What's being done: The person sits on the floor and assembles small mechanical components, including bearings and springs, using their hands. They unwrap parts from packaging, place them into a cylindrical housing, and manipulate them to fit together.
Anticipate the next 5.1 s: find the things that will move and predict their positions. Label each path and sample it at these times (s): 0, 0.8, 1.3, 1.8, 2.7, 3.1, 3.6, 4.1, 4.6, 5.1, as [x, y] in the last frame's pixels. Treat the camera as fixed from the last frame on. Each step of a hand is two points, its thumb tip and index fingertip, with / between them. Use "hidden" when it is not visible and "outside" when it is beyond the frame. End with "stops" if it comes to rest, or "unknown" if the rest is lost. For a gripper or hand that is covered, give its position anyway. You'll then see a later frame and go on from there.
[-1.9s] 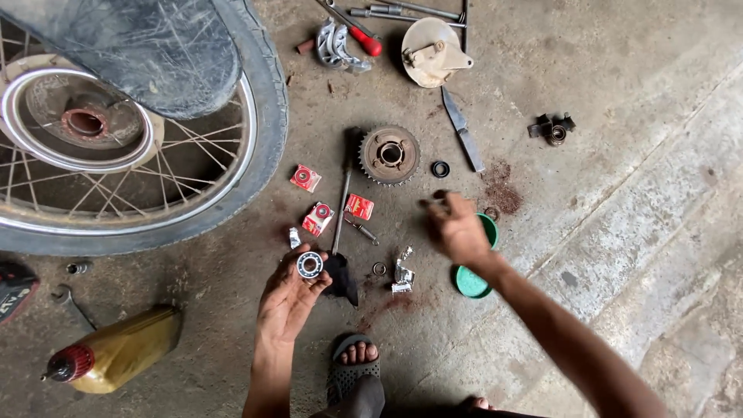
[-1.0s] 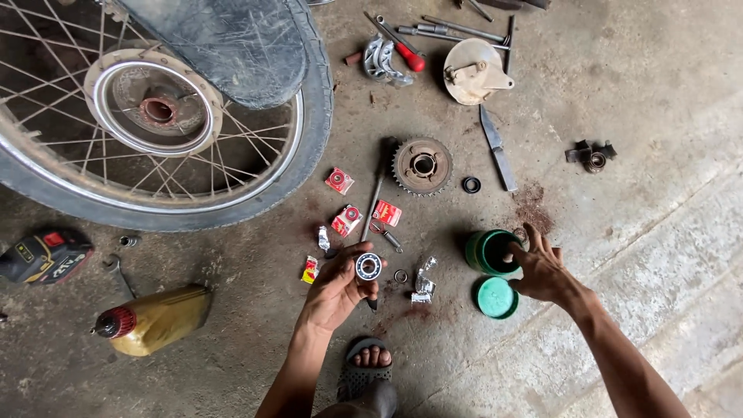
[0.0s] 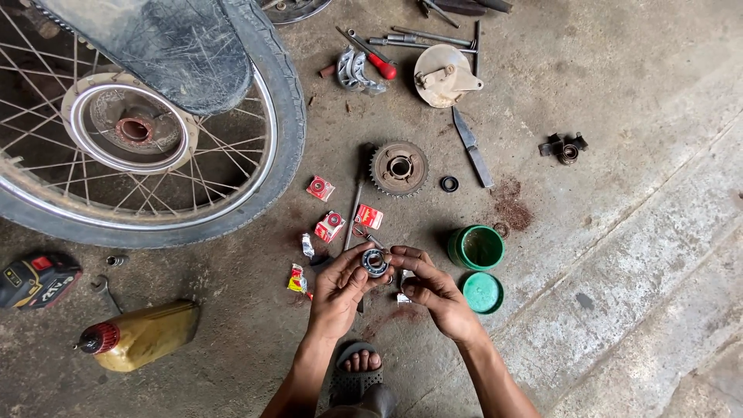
steel ball bearing: [374, 262] [361, 258] [375, 276] [365, 270] [348, 253] [361, 266] [341, 255] [365, 267] [362, 259] [359, 258]
left hand: [364, 269]/[371, 243] [368, 276]/[350, 258] [359, 279]/[372, 259] [354, 275]/[353, 262] [349, 270]/[340, 245] [349, 270]/[354, 253] [339, 270]/[330, 244] [346, 269]/[357, 247] [349, 268]/[362, 241] [351, 268]/[358, 241]
right hand: [405, 292]/[387, 263] [393, 296]/[374, 260] [403, 297]/[387, 276] [400, 302]/[375, 269] [384, 312]/[363, 271] [383, 313]/[371, 264] [385, 314]/[370, 272] [484, 274]/[494, 260] [452, 269]/[443, 235] [387, 293]/[371, 253]

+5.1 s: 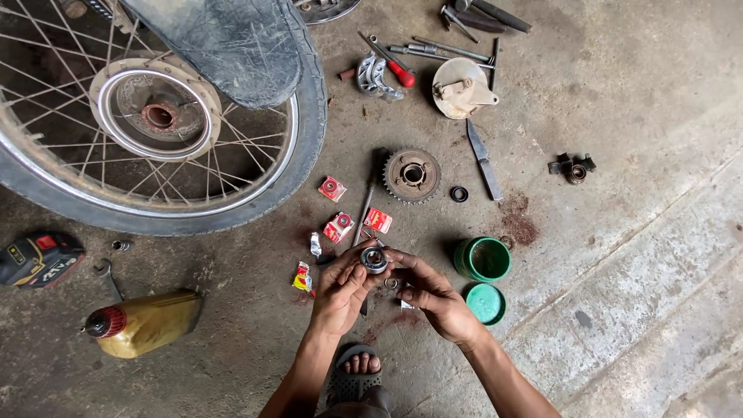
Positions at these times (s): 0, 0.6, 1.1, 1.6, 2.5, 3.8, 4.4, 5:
steel ball bearing: [374, 259] [373, 262] [376, 268] [372, 266] [344, 256] [314, 258] [314, 252] [329, 258]
red bearing seal ring: hidden hidden hidden hidden hidden hidden [345, 233] [329, 255]
left hand: [364, 269]/[372, 243] [364, 274]/[369, 248] [363, 274]/[371, 255] [377, 286]/[362, 262] [353, 274]/[330, 254] [311, 269]/[302, 248] [305, 258]/[308, 242] [320, 262]/[326, 248]
right hand: [401, 296]/[386, 255] [406, 299]/[392, 267] [404, 305]/[386, 269] [397, 316]/[382, 270] [487, 278]/[491, 278] [366, 245]/[380, 243] [351, 239]/[352, 239] [339, 273]/[331, 263]

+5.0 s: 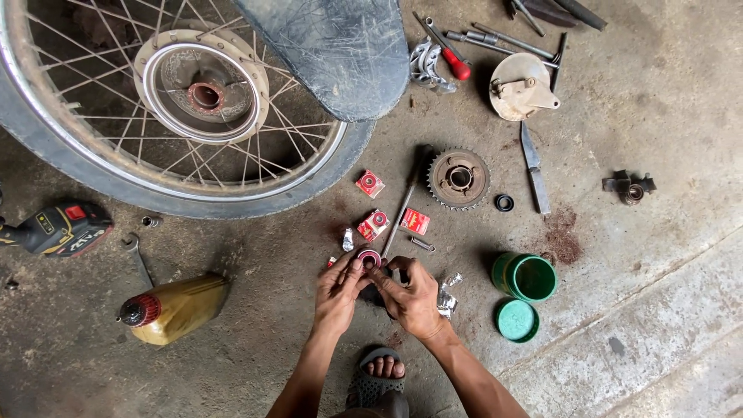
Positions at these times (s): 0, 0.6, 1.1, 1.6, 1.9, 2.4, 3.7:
steel ball bearing: [368, 261] [384, 277] [393, 282] [395, 291] [386, 276] [415, 222] [416, 219]
red bearing seal ring: [368, 258] [384, 277] [393, 282] [395, 291] [386, 276] [415, 222] [416, 219]
green jar lid: [517, 320] [517, 320] [517, 320] [517, 320] [517, 320] [517, 320] [491, 336]
left hand: [357, 263]/[363, 248] [373, 273]/[379, 266] [385, 281]/[386, 277] [385, 288]/[389, 287] [375, 282]/[379, 279] [409, 214]/[409, 214] [364, 292]/[354, 275]
right hand: [379, 279]/[372, 269] [394, 274]/[394, 273] [403, 289]/[404, 283] [407, 293]/[404, 288] [391, 285]/[395, 288] [377, 298]/[374, 289] [470, 356]/[506, 310]

